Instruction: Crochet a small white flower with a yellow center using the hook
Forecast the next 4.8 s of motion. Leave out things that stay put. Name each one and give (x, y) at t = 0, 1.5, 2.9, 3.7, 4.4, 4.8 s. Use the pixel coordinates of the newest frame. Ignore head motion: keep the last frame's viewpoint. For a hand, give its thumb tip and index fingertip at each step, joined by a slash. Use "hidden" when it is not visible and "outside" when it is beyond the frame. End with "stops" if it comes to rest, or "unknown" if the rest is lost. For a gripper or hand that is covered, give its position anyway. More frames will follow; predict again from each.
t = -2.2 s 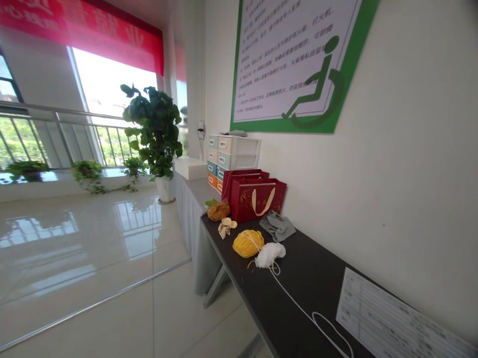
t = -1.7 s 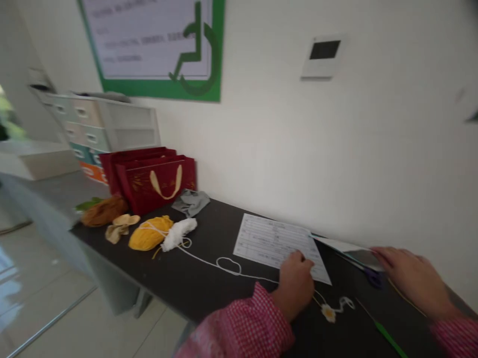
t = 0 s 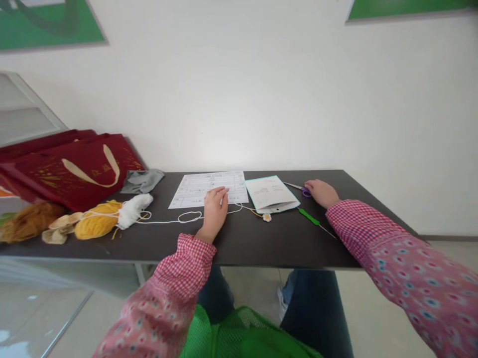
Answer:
purple-handled scissors: (302, 189) (314, 200) (311, 179) (288, 174) (275, 189) (270, 196)
small white and yellow crochet flower: (267, 217) (267, 217) (268, 218) (263, 194) (248, 182) (245, 180)
left hand: (231, 195)/(228, 187) (227, 216)/(224, 206) (266, 219)/(270, 216) (264, 192)/(265, 190) (248, 180)/(250, 178) (246, 178)/(243, 177)
right hand: (302, 189)/(302, 185) (313, 196)/(312, 193) (317, 176)/(297, 181) (283, 182)/(275, 184) (281, 190)/(264, 211) (278, 195)/(259, 217)

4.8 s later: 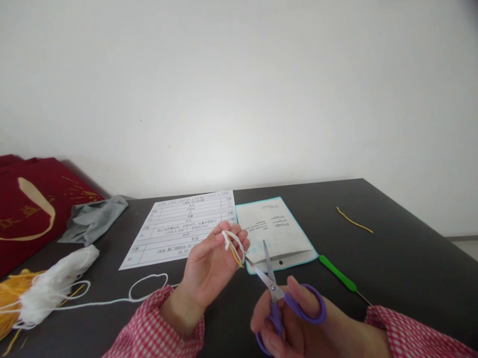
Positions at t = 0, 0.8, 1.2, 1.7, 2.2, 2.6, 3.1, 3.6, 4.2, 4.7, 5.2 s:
purple-handled scissors: (276, 291) (289, 256) (293, 254) (309, 222) (322, 216) (319, 221) stops
small white and yellow crochet flower: (227, 239) (226, 249) (221, 243) (247, 251) (262, 260) (260, 252) (278, 240) (285, 231) (284, 233) (284, 236) (281, 238)
white yarn strand: (148, 288) (150, 287) (149, 287) (147, 288) (139, 291) (135, 292) (136, 293) (137, 292) (132, 293) (149, 281) (160, 273)
left hand: (227, 236)/(223, 231) (228, 247)/(223, 241) (225, 240)/(217, 233) (247, 245)/(249, 240) (269, 255)/(266, 244) (266, 252)/(260, 240) (265, 254)/(269, 255) (239, 232)/(251, 230) (207, 215)/(217, 214) unknown
right hand: (289, 268)/(257, 332) (304, 239)/(275, 266) (310, 238)/(274, 264) (293, 228)/(291, 225) (318, 215)/(318, 212) (268, 253)/(269, 248) (276, 237)/(278, 244) (286, 227)/(288, 236) (283, 228)/(288, 237) (282, 232)/(288, 242) (283, 235)/(288, 242)

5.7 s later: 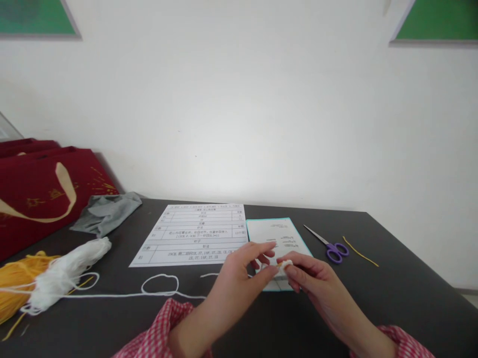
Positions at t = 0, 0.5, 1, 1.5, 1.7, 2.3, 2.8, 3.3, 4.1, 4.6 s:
small white and yellow crochet flower: (285, 266) (286, 263) (288, 262) (278, 269) (276, 271) (272, 269) (278, 269) (275, 272) (278, 272) (283, 276)
left hand: (274, 265)/(277, 247) (271, 279)/(280, 281) (239, 255)/(258, 250) (275, 271)/(276, 250) (280, 273)/(277, 258) (274, 263)/(270, 249) (272, 256)/(270, 248) (276, 266)/(269, 247) (278, 271)/(270, 248) (283, 276)/(275, 249)
right hand: (284, 267)/(278, 267) (288, 262)/(285, 270) (288, 257)/(285, 269) (277, 268)/(275, 277) (275, 275)/(270, 277) (280, 269)/(282, 284) (284, 266)/(286, 280) (279, 271)/(285, 286) (291, 270)/(283, 265) (286, 272)/(286, 282)

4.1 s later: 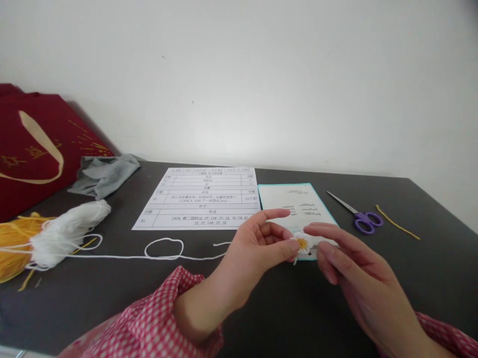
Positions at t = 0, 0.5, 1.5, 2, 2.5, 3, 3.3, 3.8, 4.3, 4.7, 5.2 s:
small white and yellow crochet flower: (302, 245) (310, 250) (303, 249) (308, 251) (306, 250) (305, 251) (303, 253) (303, 257) (302, 252) (292, 242) (278, 221)
left hand: (306, 245)/(291, 215) (311, 251)/(298, 218) (311, 258)/(301, 223) (307, 260)/(306, 225) (300, 249)/(299, 221) (304, 248)/(300, 221) (305, 245)/(298, 221) (304, 247)/(298, 223) (312, 260)/(294, 222) (303, 247)/(288, 223) (290, 223)/(283, 223)
right hand: (322, 244)/(308, 236) (316, 246)/(314, 256) (308, 252)/(312, 263) (314, 256)/(316, 261) (312, 253)/(311, 256) (311, 253)/(315, 265) (307, 256)/(314, 269) (310, 248)/(311, 263) (309, 248)/(312, 264) (310, 236)/(296, 232) (297, 245)/(294, 258)

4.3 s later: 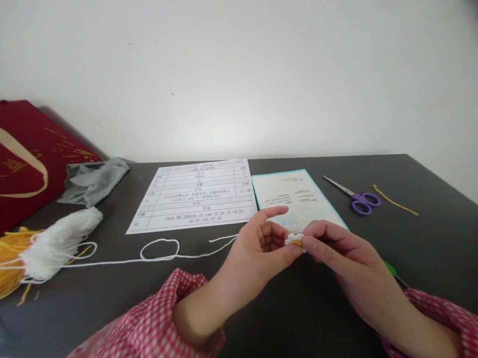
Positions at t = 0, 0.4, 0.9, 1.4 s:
small white and yellow crochet flower: (296, 242) (286, 232) (269, 212) (242, 189)
left hand: (306, 248)/(288, 212) (296, 236)/(282, 212) (281, 213)/(275, 214) (250, 187)/(243, 189)
right hand: (302, 236)/(307, 253) (303, 224)/(291, 221) (290, 235)/(289, 248) (302, 220)/(294, 223)

